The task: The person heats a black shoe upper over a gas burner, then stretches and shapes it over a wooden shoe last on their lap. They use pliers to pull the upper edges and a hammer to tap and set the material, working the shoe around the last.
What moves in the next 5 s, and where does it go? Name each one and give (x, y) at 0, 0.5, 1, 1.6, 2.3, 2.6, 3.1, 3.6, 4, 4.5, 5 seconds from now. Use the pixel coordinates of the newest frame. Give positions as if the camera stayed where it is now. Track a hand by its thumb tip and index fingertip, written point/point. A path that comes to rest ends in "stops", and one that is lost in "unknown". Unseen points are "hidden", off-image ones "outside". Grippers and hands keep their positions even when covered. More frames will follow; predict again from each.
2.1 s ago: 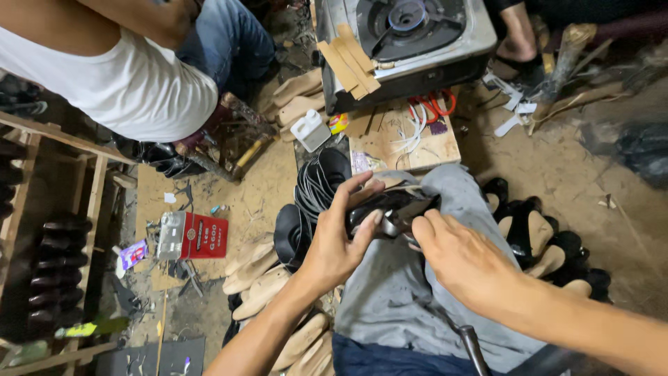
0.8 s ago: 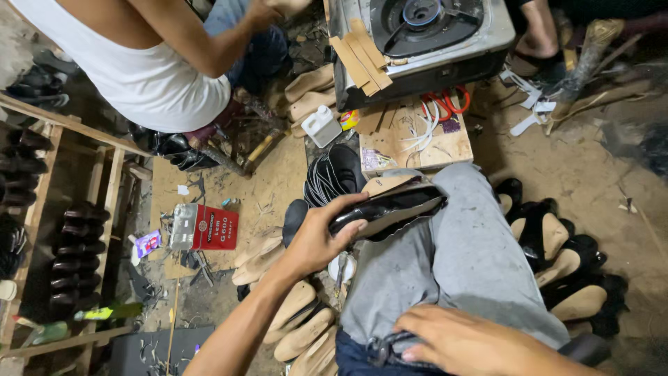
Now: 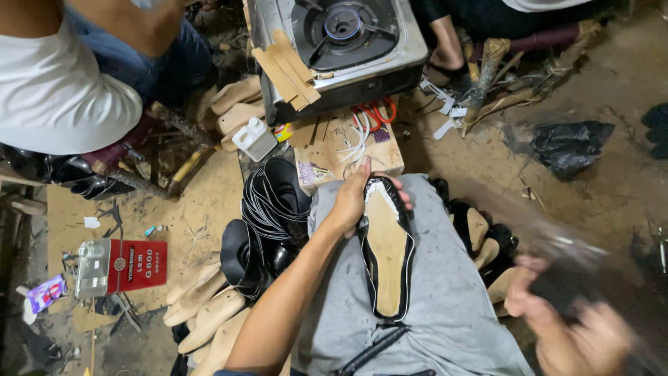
black shoe upper on wooden last: (386, 247) (388, 252) (396, 255) (399, 260) (397, 257) (400, 257) (401, 255) (402, 261) (379, 245) (358, 210) (336, 208)
curved-head hammer with black grip: (564, 277) (528, 311) (441, 212) (420, 217) (459, 251) (455, 226) (586, 276) (420, 211) (481, 206) (468, 208) (412, 161)
left hand: (363, 160)/(397, 188) (359, 163)/(395, 191) (365, 165)/(399, 190) (364, 165)/(401, 181) (368, 161)/(405, 189) (369, 161)/(405, 190) (365, 164)/(402, 190) (364, 167)/(389, 179) (382, 231)/(370, 207) (364, 210)/(350, 177) (339, 205)/(323, 179)
right hand: (507, 322)/(518, 275) (465, 311)/(465, 287) (430, 236)/(448, 243) (417, 230)/(433, 212) (442, 267)/(446, 267) (438, 245)/(444, 239) (563, 278)/(516, 240) (418, 227)/(432, 222) (458, 232)/(462, 219) (431, 234)/(412, 195) (394, 192)/(398, 166)

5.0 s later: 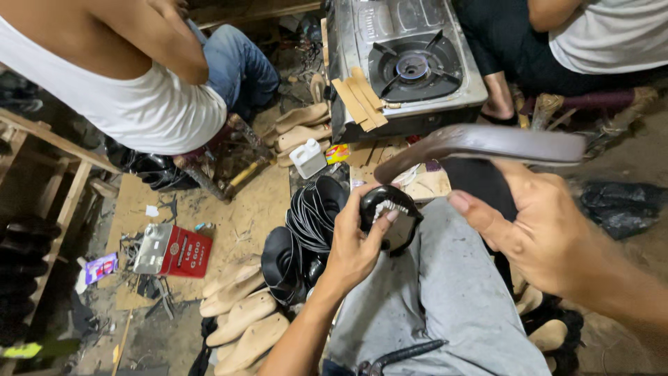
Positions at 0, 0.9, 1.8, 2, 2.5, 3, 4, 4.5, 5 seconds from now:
black shoe upper on wooden last: (391, 217) (373, 217) (365, 218) (365, 217) (359, 211) (386, 234) (469, 259) (457, 257) (435, 241)
curved-head hammer with black grip: (480, 172) (445, 182) (435, 190) (439, 195) (434, 234) (467, 271) (547, 357) stops
left hand: (395, 215)/(383, 190) (366, 207)/(357, 186) (350, 206)/(341, 185) (347, 203)/(336, 184) (345, 195)/(338, 179) (335, 196)/(367, 186) (436, 212)/(441, 181) (427, 233)/(435, 204) (423, 255)/(426, 232)
right hand: (455, 202)/(459, 184) (431, 205)/(431, 210) (421, 207)/(422, 218) (422, 211)/(423, 222) (419, 251)/(420, 260) (512, 306)/(513, 295) (473, 319)/(480, 274) (441, 319)/(488, 283) (419, 343)/(469, 305)

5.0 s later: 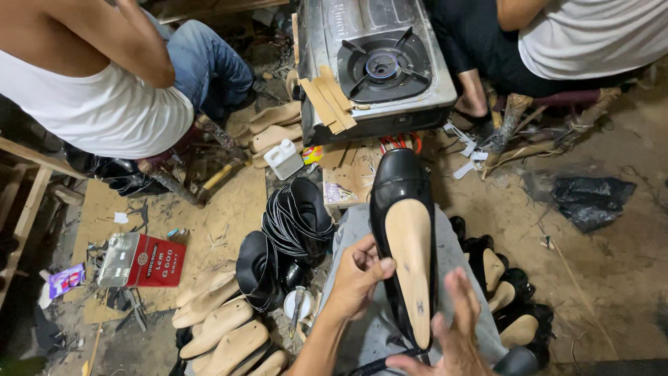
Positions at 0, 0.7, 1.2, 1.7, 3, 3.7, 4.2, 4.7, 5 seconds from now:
black shoe upper on wooden last: (406, 245) (400, 288) (401, 291) (390, 204) (389, 184) (377, 199) (377, 228) (380, 263) (382, 269)
black-handled metal pliers: (378, 366) (378, 366) (378, 366) (364, 372) (409, 219) hidden hidden (351, 368) (351, 368)
left hand: (394, 261)/(398, 236) (405, 277)/(389, 236) (411, 274)/(398, 214) (397, 224)/(387, 158) (396, 209)/(394, 158) (368, 220)/(374, 176) (375, 254)/(369, 199) (381, 284)/(362, 246) (383, 289)/(361, 256)
right hand: (390, 351)/(436, 314) (407, 261)/(414, 226) (424, 266)/(417, 225) (377, 369)/(369, 357) (399, 237)/(402, 228) (383, 217)/(391, 172) (390, 246)/(392, 203) (395, 287)/(401, 249) (398, 294)/(403, 258)

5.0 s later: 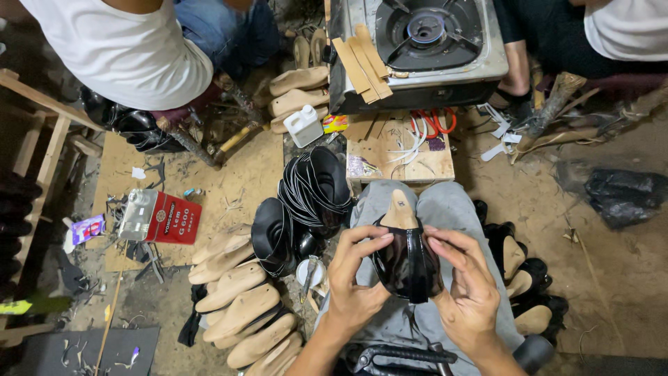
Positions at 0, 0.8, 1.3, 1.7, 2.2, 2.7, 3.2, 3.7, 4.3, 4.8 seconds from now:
black shoe upper on wooden last: (406, 251) (410, 268) (417, 216) (396, 171) (402, 171) (415, 164) (408, 160) (411, 208) (426, 203) (421, 199)
black-handled metal pliers: (397, 360) (397, 360) (397, 360) (397, 360) (399, 298) (461, 245) (437, 210) (454, 255) (456, 262) (445, 226)
left hand: (405, 270)/(387, 236) (408, 290)/(390, 266) (403, 249)/(416, 196) (400, 173)/(396, 118) (413, 182)/(406, 121) (416, 189)/(421, 134) (410, 180)/(413, 125) (377, 209)/(349, 183) (403, 219)/(417, 187) (404, 205)/(413, 176)
right hand: (420, 276)/(430, 241) (422, 303)/(435, 272) (432, 236)/(433, 192) (394, 330)/(396, 307) (405, 314)/(395, 298) (437, 238)/(419, 218) (414, 206)/(421, 205) (430, 252)/(421, 245) (444, 246)/(421, 237) (428, 228)/(433, 227)

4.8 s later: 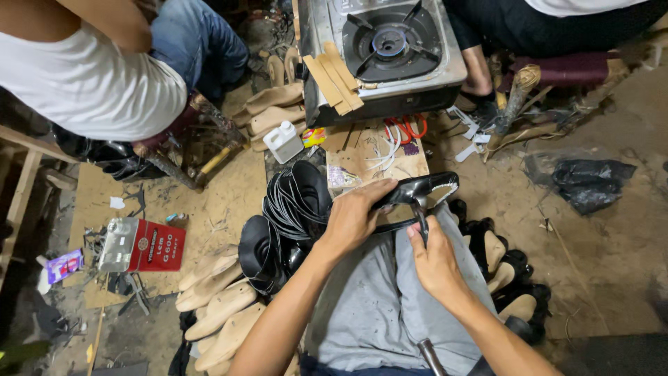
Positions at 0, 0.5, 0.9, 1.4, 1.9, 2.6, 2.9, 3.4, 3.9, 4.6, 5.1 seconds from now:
black shoe upper on wooden last: (402, 202) (402, 203) (405, 207) (408, 209) (405, 202) (409, 204) (409, 199) (410, 199) (411, 198) (397, 208) (400, 217)
black-handled metal pliers: (422, 221) (412, 238) (402, 248) (403, 250) (401, 242) (424, 231) (427, 224) (441, 220) (443, 217) (403, 361) (413, 350)
curved-head hammer with black grip: (484, 366) (484, 366) (484, 366) (484, 366) (484, 366) (484, 366) (484, 366) (484, 366) (484, 366) (484, 366) outside
left hand: (387, 209)/(392, 181) (366, 225)/(377, 196) (369, 230)/(384, 201) (369, 237)/(388, 202) (388, 212)/(386, 185) (394, 214)/(396, 179) (402, 208)/(403, 171) (406, 210)/(408, 172) (416, 203)/(412, 177) (427, 200)/(410, 189) (400, 239)/(403, 193)
right hand: (412, 230)/(417, 228) (406, 249)/(408, 239) (399, 257)/(408, 245) (400, 259)/(413, 252) (403, 252)/(412, 244) (441, 246)/(439, 237) (442, 246)/(437, 234) (450, 238)/(447, 230) (458, 236)/(456, 226) (434, 375)/(423, 352) outside

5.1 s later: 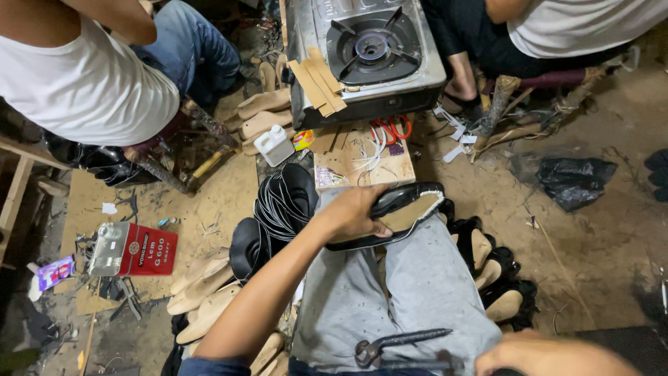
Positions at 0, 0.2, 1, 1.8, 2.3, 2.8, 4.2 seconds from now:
black shoe upper on wooden last: (386, 216) (389, 209) (386, 205) (385, 199) (389, 199) (356, 199) (383, 206)
black-handled metal pliers: (395, 349) (395, 349) (395, 349) (395, 349) (395, 349) (395, 349) (388, 239)
curved-head hammer with black grip: (501, 371) (515, 270) (426, 218) (391, 216) (391, 217) (448, 354) (430, 346)
left hand: (387, 237)/(389, 193) (390, 227)/(393, 190) (391, 224)/(388, 193) (355, 210)/(349, 189) (356, 213)/(348, 190) (351, 212)/(333, 155) (365, 226)/(369, 205)
right hand: outside/(481, 372) (485, 286)/(480, 264) (415, 226)/(419, 220) (385, 226)/(387, 214) (381, 227)/(384, 223) (466, 348)/(462, 335) (389, 252)/(393, 245)

